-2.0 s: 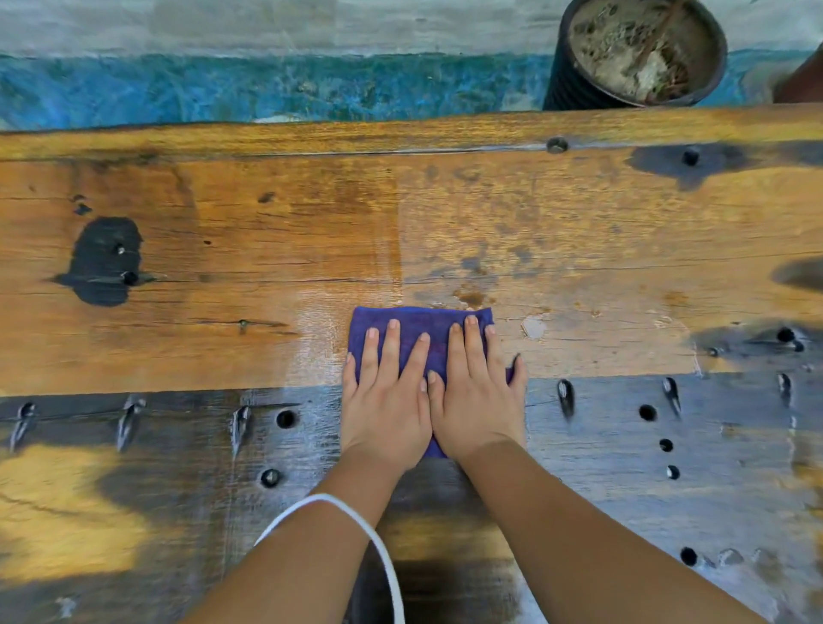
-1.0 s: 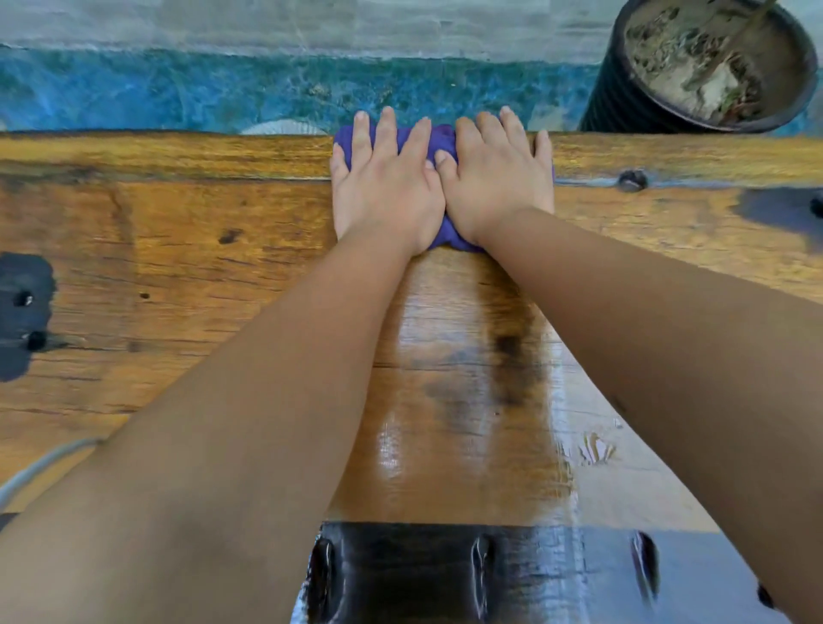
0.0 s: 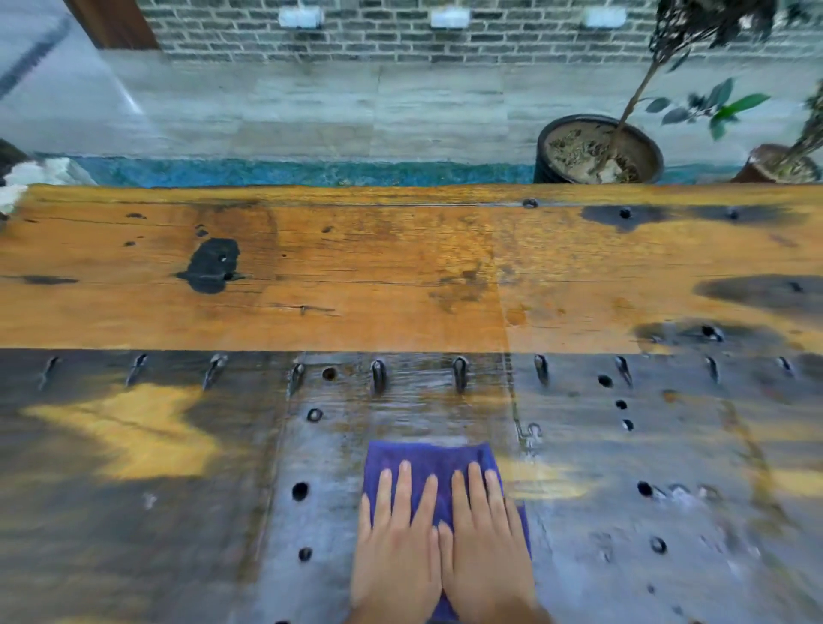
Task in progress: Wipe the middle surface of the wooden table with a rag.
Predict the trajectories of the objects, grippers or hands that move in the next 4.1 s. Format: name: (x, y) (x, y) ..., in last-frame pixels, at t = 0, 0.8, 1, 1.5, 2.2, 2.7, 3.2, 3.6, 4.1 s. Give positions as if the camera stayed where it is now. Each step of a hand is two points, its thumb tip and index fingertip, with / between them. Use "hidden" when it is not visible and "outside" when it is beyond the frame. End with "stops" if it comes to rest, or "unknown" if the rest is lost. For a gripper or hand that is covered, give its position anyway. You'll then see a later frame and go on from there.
purple rag: (437, 525) outside outside (542, 608) (508, 408) (502, 390) (493, 324) (482, 232) (478, 202)
left hand: (434, 547)/(429, 494) outside/(440, 570) outside/(433, 590) outside/(528, 569) (501, 402)/(492, 372) (492, 378)/(484, 350) (482, 317)/(477, 291) (474, 226)/(469, 206) (473, 181)/(465, 164)
right hand: (450, 523)/(461, 488) outside/(465, 612) outside/(468, 622) (559, 600)/(558, 571) (515, 400)/(525, 370) (506, 378)/(521, 357) (498, 315)/(509, 290) (487, 224)/(498, 205) (481, 178)/(484, 160)

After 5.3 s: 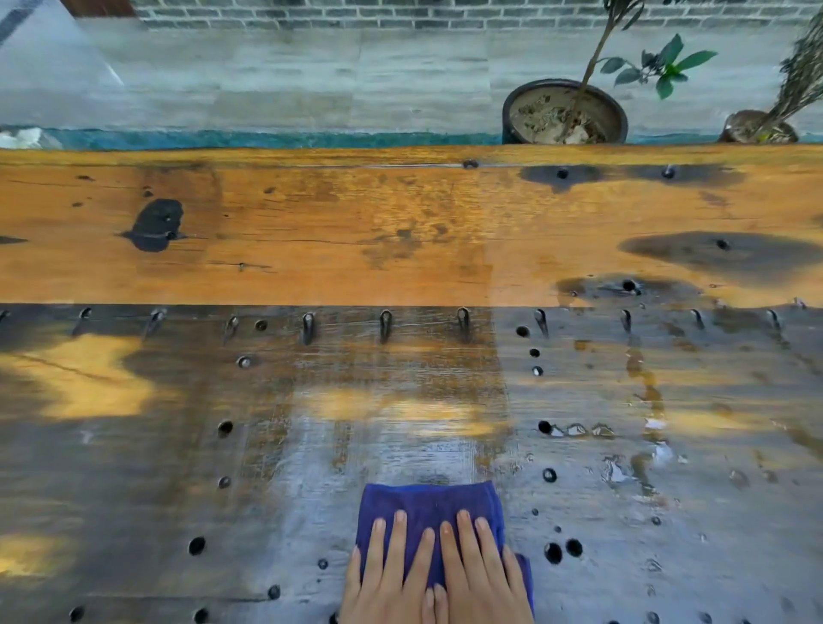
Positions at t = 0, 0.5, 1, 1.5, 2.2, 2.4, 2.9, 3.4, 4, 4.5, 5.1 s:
purple rag: (436, 556) (436, 565) (442, 573) (566, 568) (539, 447) (530, 405) (512, 349) (504, 306) (484, 189) (483, 164) (503, 328)
left hand: (452, 580)/(442, 525) (424, 574)/(414, 530) (434, 576)/(427, 529) (568, 575)/(546, 535) (537, 450)/(524, 421) (520, 399)/(506, 370) (503, 342)/(488, 315) (494, 304)/(478, 279) (477, 186)/(467, 164) (477, 149)/(466, 132) (499, 330)/(483, 302)
right hand: (427, 527)/(431, 471) (453, 580)/(455, 541) (449, 603)/(454, 564) (585, 591)/(579, 552) (546, 445)/(543, 408) (532, 400)/(535, 370) (517, 339)/(521, 325) (509, 299)/(511, 277) (491, 180)/(495, 164) (488, 145)/(492, 139) (511, 329)/(514, 299)

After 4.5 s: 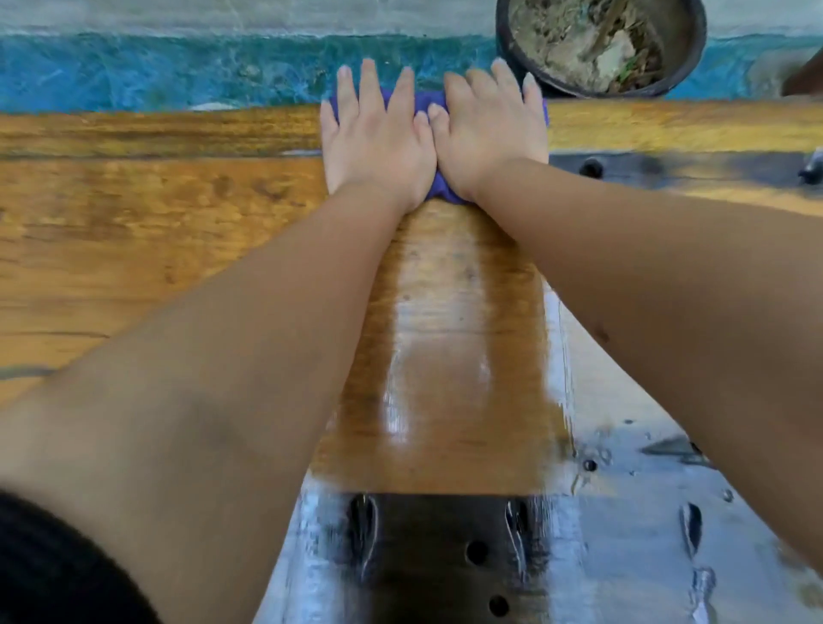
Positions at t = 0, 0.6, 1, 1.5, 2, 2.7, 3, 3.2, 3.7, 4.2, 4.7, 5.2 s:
purple rag: (435, 142) (439, 555) outside outside outside outside outside (608, 594) (598, 472) (561, 194) (555, 144) (602, 495)
left hand: (417, 114)/(400, 71) (426, 577)/(404, 486) outside outside outside outside outside/(580, 556) (599, 602)/(566, 514) (586, 472)/(560, 398) (551, 191)/(533, 141) (549, 121)/(532, 75) (597, 515)/(564, 435)
right hand: (440, 105)/(454, 84) (451, 571)/(468, 480) outside outside outside outside outside/(649, 548) (627, 588)/(635, 510) (611, 458)/(625, 394) (583, 183)/(598, 133) (574, 114)/(589, 68) (618, 505)/(627, 424)

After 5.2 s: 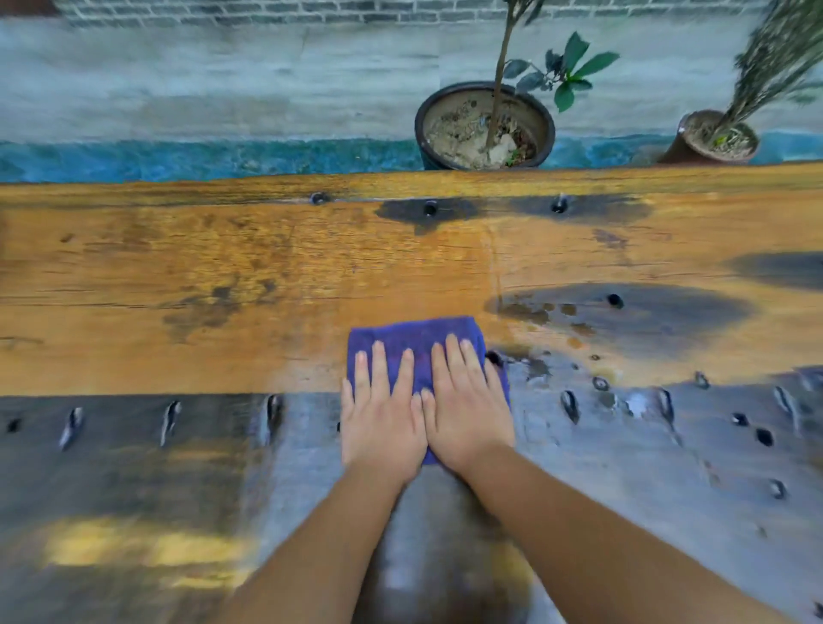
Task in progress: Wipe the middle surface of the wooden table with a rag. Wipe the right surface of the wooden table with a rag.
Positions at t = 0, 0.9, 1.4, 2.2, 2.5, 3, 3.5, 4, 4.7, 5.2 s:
purple rag: (422, 386) outside outside outside (583, 619) (534, 451) (518, 389) (494, 249) (484, 212) (546, 547)
left hand: (414, 394)/(402, 354) outside outside outside (585, 623)/(559, 546) (527, 445)/(507, 405) (512, 388)/(489, 350) (487, 246)/(474, 218) (481, 215)/(470, 187) (545, 573)/(516, 513)
right hand: (427, 388)/(439, 345) outside outside outside (589, 613)/(584, 535) (543, 440)/(544, 402) (530, 381)/(530, 346) (504, 242)/(508, 215) (493, 213)/(494, 185) (562, 573)/(554, 515)

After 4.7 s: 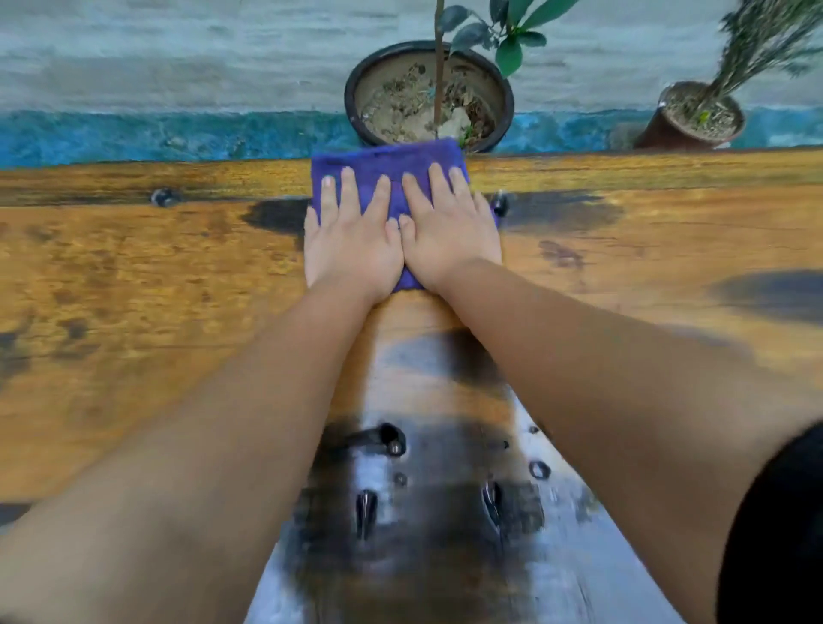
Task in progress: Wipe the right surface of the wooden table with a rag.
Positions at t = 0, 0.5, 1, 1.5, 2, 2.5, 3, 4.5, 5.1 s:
purple rag: (397, 214) outside outside outside outside outside (575, 571) (508, 189) (543, 323)
left hand: (391, 219)/(379, 179) outside outside outside outside outside (569, 578)/(521, 500) (496, 170)/(476, 137) (538, 334)/(510, 283)
right hand: (406, 217)/(411, 177) outside outside outside outside outside (591, 569)/(594, 502) (522, 164)/(528, 139) (556, 330)/(560, 281)

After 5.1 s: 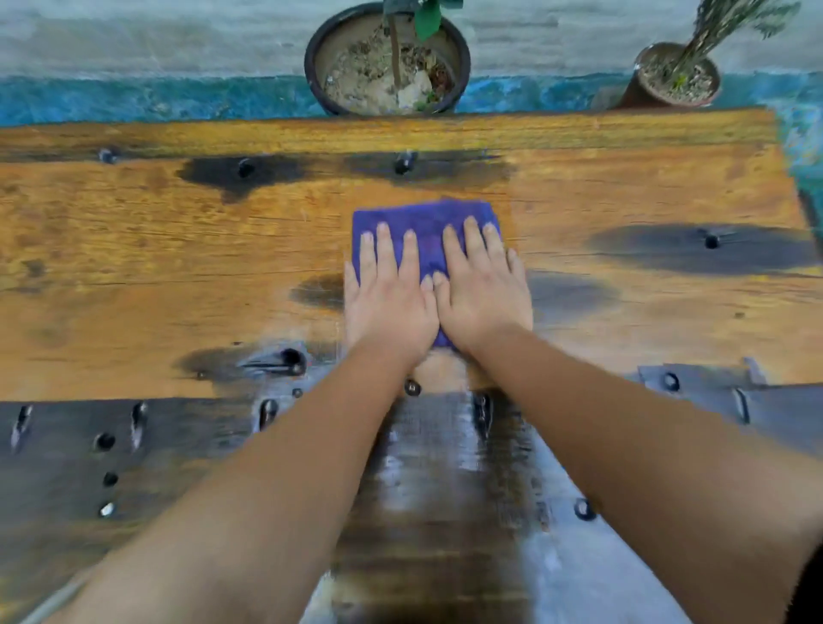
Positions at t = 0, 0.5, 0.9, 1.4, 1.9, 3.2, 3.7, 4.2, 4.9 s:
purple rag: (432, 270) outside outside outside outside (560, 302) (527, 153) (549, 249) (587, 444)
left hand: (423, 279)/(404, 234) outside outside outside outside (553, 301)/(534, 259) (520, 147)/(505, 114) (545, 252)/(522, 213) (589, 444)/(562, 387)
right hand: (440, 275)/(452, 233) outside outside outside outside (578, 298)/(591, 258) (542, 140)/(553, 108) (561, 250)/(581, 211) (607, 443)/(609, 391)

